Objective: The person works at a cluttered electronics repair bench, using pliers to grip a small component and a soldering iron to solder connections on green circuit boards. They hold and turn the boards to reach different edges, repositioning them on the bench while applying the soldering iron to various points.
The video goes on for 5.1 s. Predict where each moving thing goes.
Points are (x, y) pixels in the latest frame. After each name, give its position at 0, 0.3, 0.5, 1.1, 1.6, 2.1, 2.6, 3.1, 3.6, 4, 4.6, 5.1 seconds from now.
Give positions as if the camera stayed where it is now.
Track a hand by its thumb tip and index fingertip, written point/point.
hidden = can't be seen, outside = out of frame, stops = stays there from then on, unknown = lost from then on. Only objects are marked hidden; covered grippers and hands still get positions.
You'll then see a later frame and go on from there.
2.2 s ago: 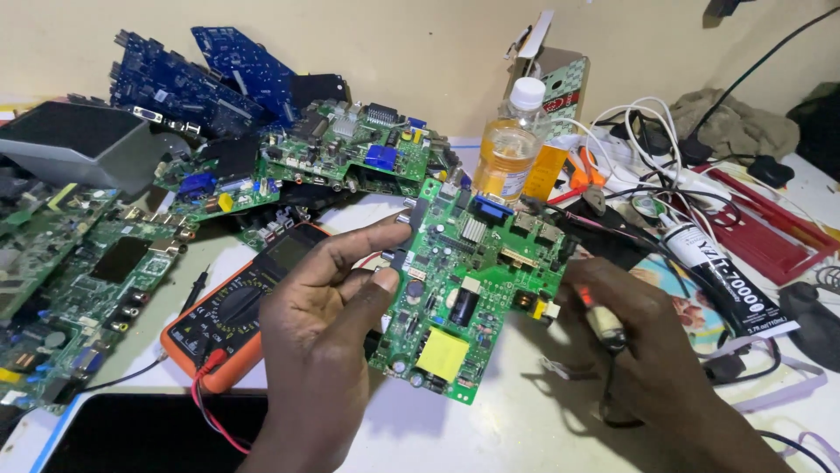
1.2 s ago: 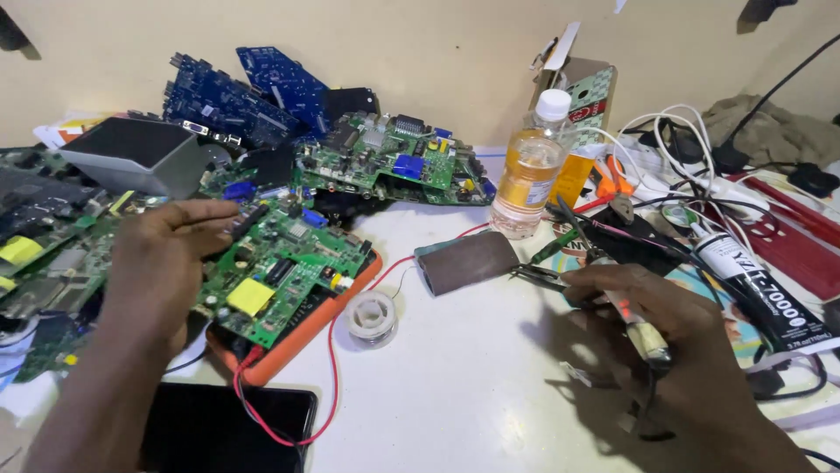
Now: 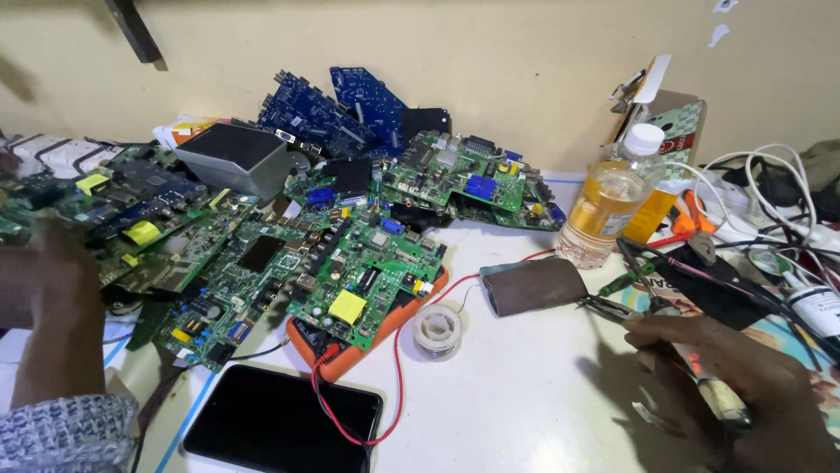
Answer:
green circuit board with black capacitor and small yellow transformer: (55, 204) (94, 170) (229, 146) (611, 293) (585, 316) (585, 333) (583, 335) (589, 361) (584, 358) (581, 352) stops
soldering iron with red light: (680, 344) (681, 338) (741, 331) (819, 313) (754, 325) (782, 323) (817, 314) (797, 311) (751, 322) (739, 322) (741, 317) (746, 316)
small blue capacitor: hidden hidden hidden (735, 290) (687, 303) (687, 317) (717, 340) (710, 328) (686, 347) stops
left hand: (44, 218)/(64, 246) (130, 194)/(129, 207) (274, 186)/(254, 183) (567, 300)/(520, 256) (532, 306)/(503, 278) (507, 316)/(534, 298) (511, 316)/(541, 303) (520, 310)/(512, 301) (544, 287)/(525, 290) (549, 288)/(522, 278) (608, 259)/(551, 237) (583, 304)/(536, 253)
right hand: (661, 351)/(631, 337) (674, 352)/(643, 329) (718, 351)/(683, 314) (758, 333)/(772, 285) (698, 338)/(712, 309) (705, 339)/(744, 299) (754, 338)/(788, 292) (719, 347)/(759, 294) (713, 356)/(736, 306) (703, 349)/(728, 296) (693, 350)/(718, 297) (695, 354)/(720, 301)

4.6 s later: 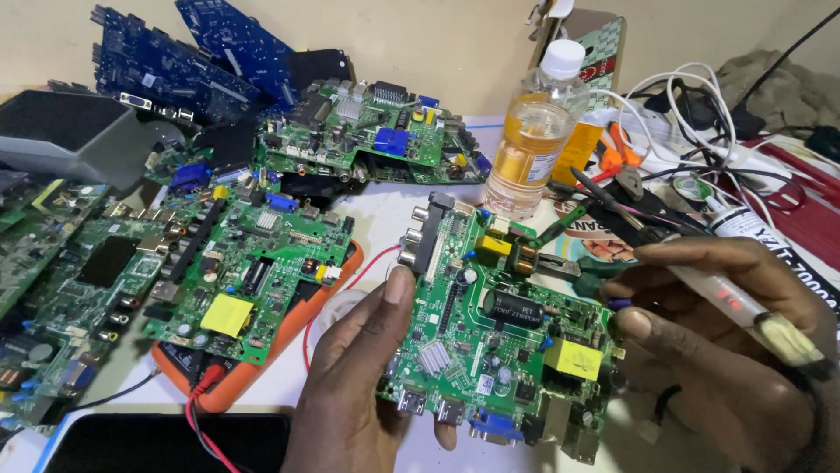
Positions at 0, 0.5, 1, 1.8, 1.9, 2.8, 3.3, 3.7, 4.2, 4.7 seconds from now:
green circuit board with black capacitor and small yellow transformer: (504, 328) (502, 325) (506, 318) (499, 388) (507, 374) (566, 420) (512, 386) (555, 440) stops
soldering iron with red light: (675, 258) (680, 256) (680, 261) (645, 291) (630, 287) (639, 276) (608, 297) (652, 294) (681, 295) (688, 305)
small blue capacitor: (618, 305) (620, 302) (623, 300) (567, 333) (560, 324) (523, 365) (453, 305) (485, 334) (541, 366) (550, 376)
left hand: (509, 212)/(456, 189) (483, 280)/(439, 212) (507, 265)/(440, 174) (468, 319)/(448, 280) (486, 352)/(488, 314) (544, 379)/(552, 373) (458, 317)/(442, 304) (494, 352)/(495, 328) (535, 381)/(533, 357) (547, 389)/(548, 373)
right hand: (626, 304)/(648, 238) (627, 308)/(650, 241) (622, 315)/(648, 252) (580, 357)/(603, 279) (576, 344)/(590, 278) (571, 346)/(590, 257) (546, 330)/(552, 277) (624, 317)/(596, 271) (572, 392)/(625, 349) (573, 392)/(635, 367)

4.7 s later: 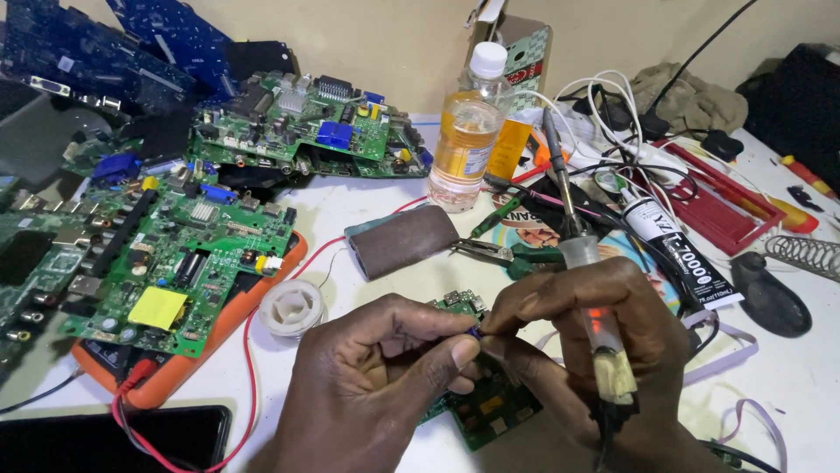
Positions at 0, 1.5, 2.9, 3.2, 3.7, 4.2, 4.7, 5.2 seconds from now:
green circuit board with black capacitor and small yellow transformer: (480, 385) (466, 322) (479, 311) (475, 313) (472, 303) (461, 303) stops
soldering iron with red light: (581, 260) (621, 224) (662, 246) (664, 251) (666, 252) (641, 248) (644, 257) (643, 261)
small blue capacitor: (474, 332) (423, 313) (429, 298) (425, 282) stops
left hand: (472, 345)/(475, 333) (417, 323)/(430, 295) (434, 311)/(422, 280) (426, 297)/(416, 270) (432, 286)/(419, 272) (437, 291)/(426, 283) stops
right hand: (493, 345)/(539, 315) (510, 313)/(589, 256) (506, 317)/(603, 285) (501, 313)/(599, 293) (501, 310)/(605, 285) (498, 315)/(596, 281) (480, 317)/(578, 301) (477, 318)/(580, 305)

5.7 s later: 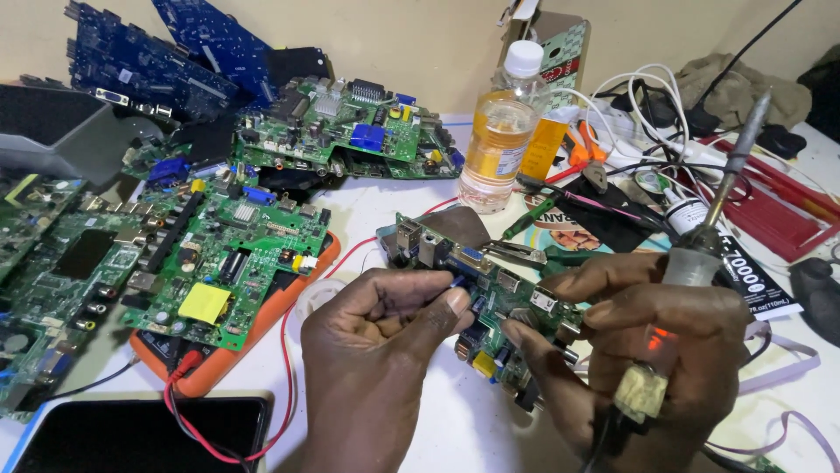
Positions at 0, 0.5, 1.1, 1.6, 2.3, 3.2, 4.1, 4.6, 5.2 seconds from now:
green circuit board with black capacitor and small yellow transformer: (492, 309) (495, 308) (484, 306) (434, 324) (427, 320) (501, 352) stops
soldering iron with red light: (690, 267) (689, 265) (674, 290) (645, 305) (555, 322) (580, 324) (603, 314) (567, 304) (545, 268)
small blue capacitor: (458, 282) (456, 281) (454, 283) hidden hidden (306, 281) (357, 311) (386, 329) hidden
white spool of solder wire: (320, 301) (320, 301) (320, 301) (320, 301) (320, 301) (320, 301) (377, 361) (387, 375) (389, 264)
left hand: (466, 297)/(452, 282) (459, 290)/(449, 276) (457, 294)/(447, 276) (398, 286)/(399, 267) (394, 283)/(390, 263) (289, 265)/(315, 255) (432, 350)/(416, 337) (434, 382)/(454, 355) (428, 251)/(430, 267)
right hand: (514, 327)/(619, 312) (513, 318)/(611, 311) (496, 328)/(566, 344) (693, 300)/(600, 255) (562, 323)/(536, 301) (577, 346)/(549, 302) (608, 318)/(589, 298) (524, 352)/(520, 291) (542, 264)/(497, 242)

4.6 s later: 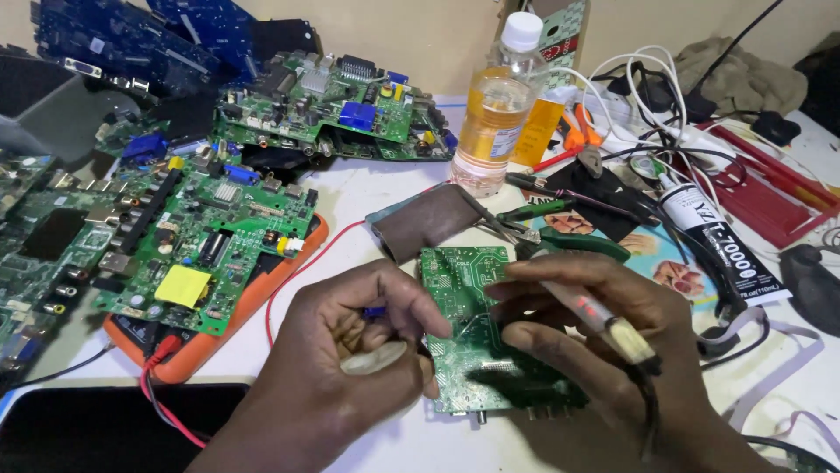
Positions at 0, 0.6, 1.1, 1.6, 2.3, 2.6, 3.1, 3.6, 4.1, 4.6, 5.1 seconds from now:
soldering iron with red light: (562, 286) (540, 249) (546, 215) (654, 228) (598, 266) (592, 268) stops
white spool of solder wire: (374, 359) (378, 244) (374, 251) (370, 258) (403, 320) (403, 321) (403, 322) (398, 318) (402, 321) (407, 326) (407, 327)
left hand: (423, 366)/(445, 338) (419, 232)/(421, 248) (399, 237)/(391, 252) (407, 262)/(410, 279) (434, 325)/(424, 336) (435, 325)/(422, 335) (437, 324)/(427, 335) (431, 319)/(423, 333) (431, 322)/(427, 335) (439, 323)/(427, 340) (446, 316)/(422, 337)
right hand: (517, 336)/(514, 273) (537, 244)/(490, 222) (531, 213)/(522, 210) (637, 232)/(639, 229) (596, 258)/(619, 264) (590, 259)/(618, 265) stops

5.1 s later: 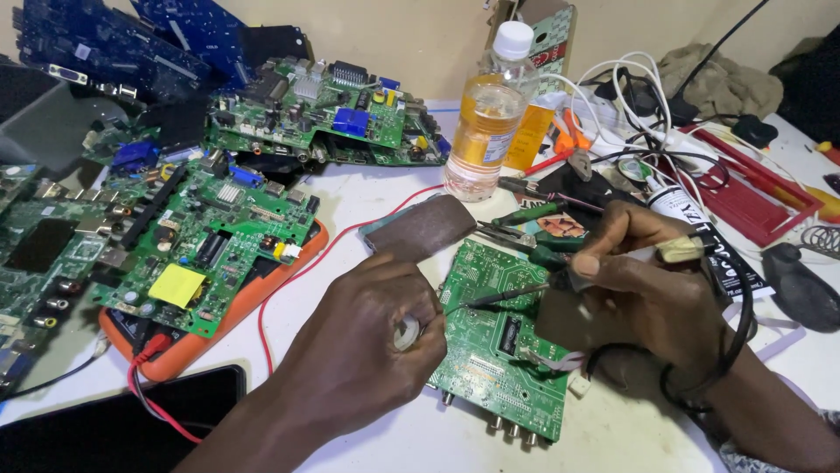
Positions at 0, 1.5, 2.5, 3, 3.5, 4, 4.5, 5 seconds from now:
green circuit board with black capacitor and small yellow transformer: (500, 339) (527, 263) (519, 301) (510, 296) stops
soldering iron with red light: (584, 273) (601, 235) (621, 249) (623, 230) (617, 238) (618, 240) (618, 245) (614, 247)
small blue capacitor: hidden (415, 303) (470, 253) (475, 251) (470, 249) (474, 254) (464, 248) (466, 252)
white spool of solder wire: (406, 332) (325, 288) stops
left hand: (445, 321)/(422, 343) (416, 344)/(453, 273) (472, 260)/(475, 232) (468, 255)/(468, 239) (460, 255)/(463, 232) (470, 261)/(469, 234) (461, 256)/(462, 243) (459, 260)/(468, 237)
right hand: (581, 264)/(608, 269) (549, 318)/(555, 221) (554, 312)/(591, 229) (566, 308)/(605, 197) (551, 309)/(590, 213) (558, 309)/(595, 216) (560, 320)/(597, 223) (553, 316)/(592, 224)

